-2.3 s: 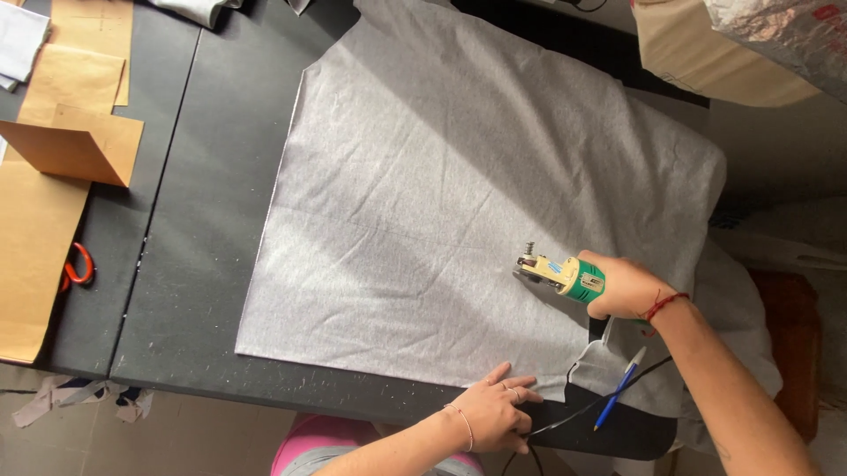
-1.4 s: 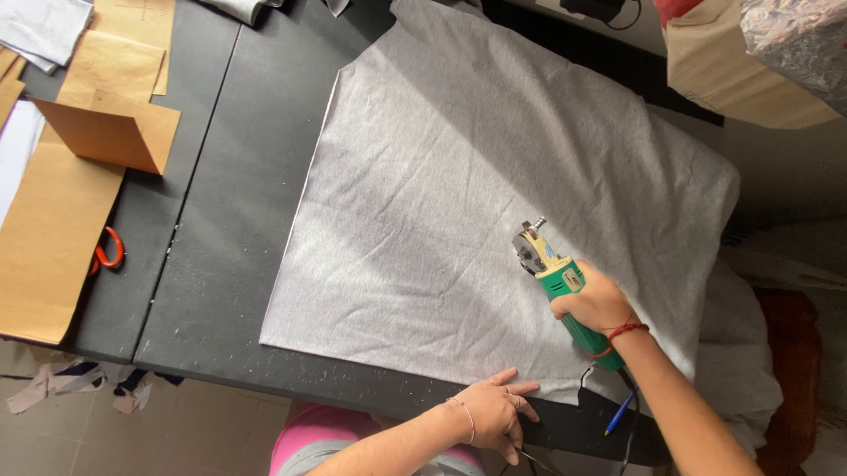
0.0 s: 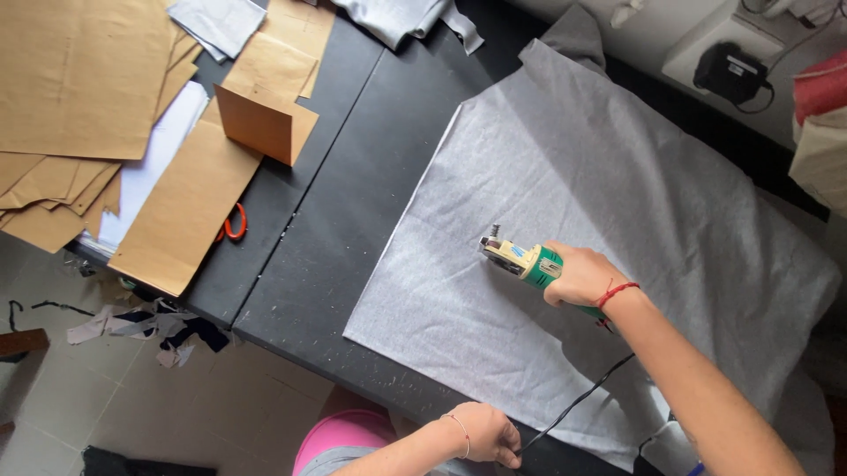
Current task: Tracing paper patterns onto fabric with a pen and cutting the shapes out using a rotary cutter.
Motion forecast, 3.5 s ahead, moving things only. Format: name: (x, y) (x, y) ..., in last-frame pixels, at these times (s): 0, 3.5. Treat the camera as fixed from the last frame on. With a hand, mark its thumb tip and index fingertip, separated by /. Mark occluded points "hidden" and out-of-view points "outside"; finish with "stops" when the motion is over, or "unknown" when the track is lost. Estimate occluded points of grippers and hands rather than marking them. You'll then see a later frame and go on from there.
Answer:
green electric rotary cutter: (543, 268) (498, 373)
left hand: (518, 466)/(510, 461) (423, 169)/(427, 144)
right hand: (560, 302)/(553, 276) (485, 387)/(522, 369)

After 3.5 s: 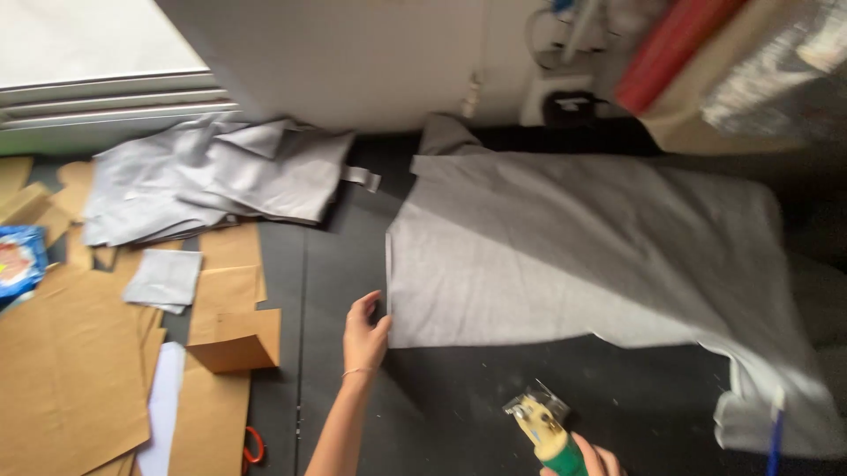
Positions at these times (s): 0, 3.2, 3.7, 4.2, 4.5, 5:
green electric rotary cutter: (556, 447) hidden outside stops
blue and white pen: (776, 430) hidden hidden (494, 475) (560, 465) (633, 467)
long brown paper bodice pattern: hidden outside outside outside (365, 406) (547, 363)
wide brown paper sleeve pattern: hidden (93, 359) (66, 370) (58, 419) stops
left hand: (386, 319)/(378, 294) (86, 470)/(83, 470) outside outside (450, 448)/(453, 446) (394, 387)/(399, 378)

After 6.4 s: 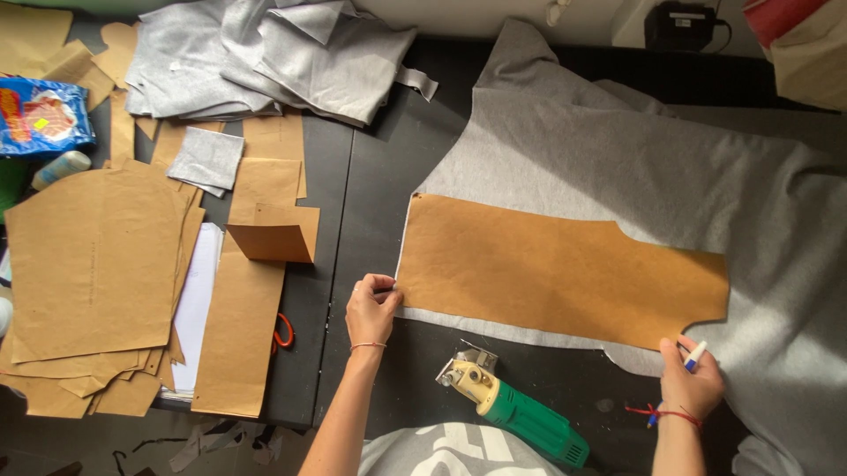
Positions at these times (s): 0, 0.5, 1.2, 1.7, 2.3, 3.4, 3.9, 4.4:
blue and white pen: (686, 370) (683, 365) (681, 372) (645, 404) (695, 375) outside (751, 374) (755, 340)
long brown paper bodice pattern: (559, 274) (554, 275) (553, 275) (582, 198) (535, 262) (628, 292) (567, 302) (579, 278)
left hand: (397, 295)/(394, 287) (401, 297)/(397, 290) (403, 299)/(402, 290) (546, 323)/(545, 258) (483, 295)/(477, 317) (406, 250)/(413, 239) (384, 281)/(414, 256) (418, 268)/(422, 249)
right hand: (667, 344)/(679, 339) (657, 344)/(677, 340) (662, 345)/(674, 343) (613, 382)/(606, 352) (698, 330)/(712, 331) (829, 320)/(827, 318) (712, 356)/(714, 343) (724, 324)/(734, 320)

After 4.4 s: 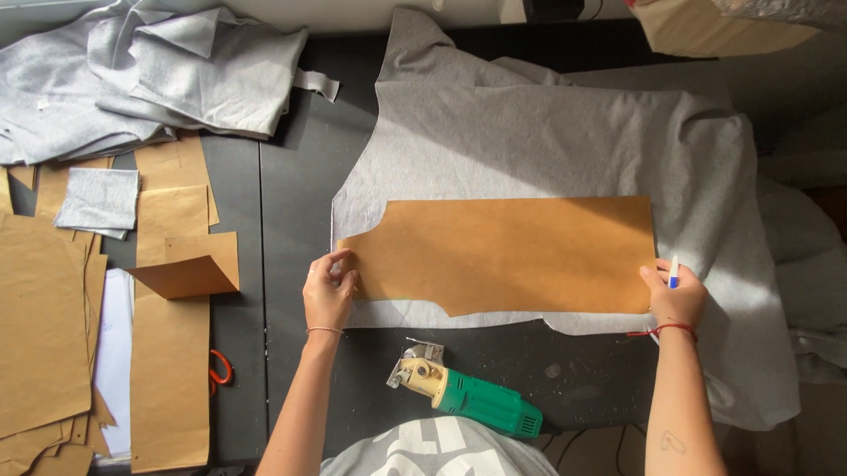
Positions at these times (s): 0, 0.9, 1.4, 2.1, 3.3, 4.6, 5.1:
blue and white pen: (674, 280) (672, 278) (672, 278) (647, 258) (659, 191) (323, 238) (344, 212)
left hand: (349, 275)/(350, 254) (335, 272)/(330, 274) (401, 286)/(383, 252) (424, 294)/(388, 246) (426, 288)/(384, 245) (406, 290)/(379, 261) (382, 273)/(356, 242)
right hand: (646, 271)/(655, 265) (644, 269)/(650, 268) (639, 269)/(653, 266) (640, 254)/(633, 239) (632, 201)/(641, 197) (318, 253)/(325, 257) (329, 225)/(330, 225)

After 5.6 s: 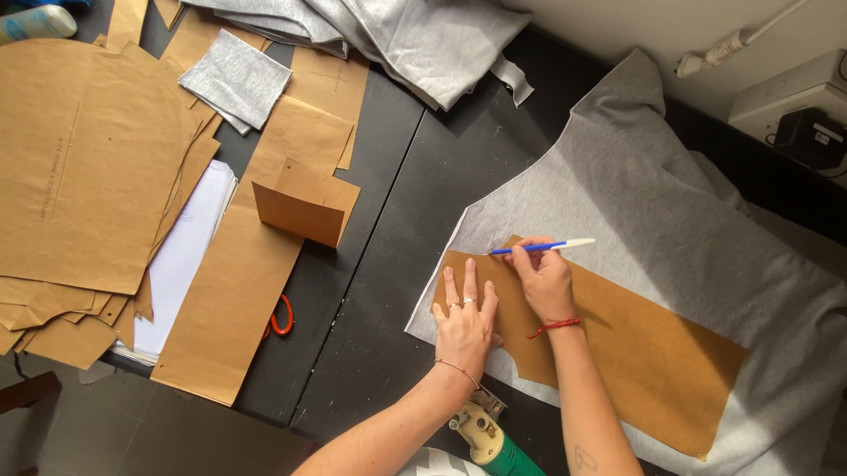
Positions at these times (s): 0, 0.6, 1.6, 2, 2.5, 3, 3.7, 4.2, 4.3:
blue and white pen: (540, 247) (521, 320) (590, 417) (696, 455) outside (804, 419) (773, 471) (764, 438) (764, 438)
long brown paper bodice pattern: (609, 344) (609, 344) (609, 344) (609, 344) (609, 344) (609, 344) (626, 354) (621, 359) (623, 360)
left hand: (499, 343)/(488, 285) (446, 300)/(453, 297) (510, 342)/(518, 338) (553, 375)/(584, 345) (713, 418)/(742, 399) (696, 428)/(739, 365) (651, 387)/(671, 382) (473, 310)/(465, 293) (473, 309)/(466, 293)
right hand: (516, 249)/(515, 253) (495, 309)/(497, 303) (566, 409)/(565, 404) (677, 445)/(675, 441) outside (797, 411)/(806, 402) (769, 464)/(756, 449) (729, 414)/(735, 418) (729, 412)/(733, 417)

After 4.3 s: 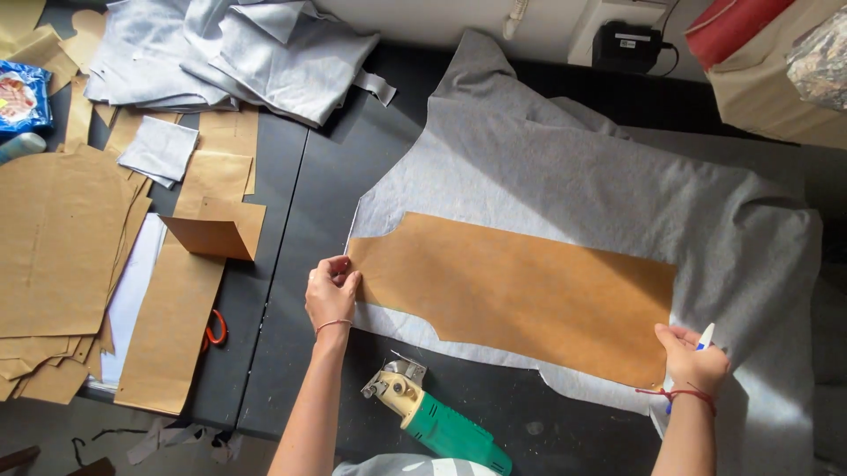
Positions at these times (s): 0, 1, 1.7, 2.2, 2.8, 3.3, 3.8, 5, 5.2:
blue and white pen: (701, 345) (697, 338) (700, 341) (632, 269) (456, 206) (708, 272) (621, 439) outside outside
long brown paper bodice pattern: (519, 294) (513, 282) (510, 281) (499, 260) (499, 260) (499, 260) (513, 285) outside outside
left hand: (356, 273)/(348, 261) (353, 262)/(349, 254) (355, 264)/(349, 254) (398, 253)/(405, 245) (472, 274)/(436, 218) (475, 275)/(435, 220) (412, 253)/(390, 240) outside outside
right hand: (660, 327)/(669, 333) (662, 318)/(669, 323) (657, 320)/(670, 322) (651, 257)/(626, 245) (444, 207)/(449, 204) (686, 260)/(694, 261) (606, 416)/(626, 449) outside outside

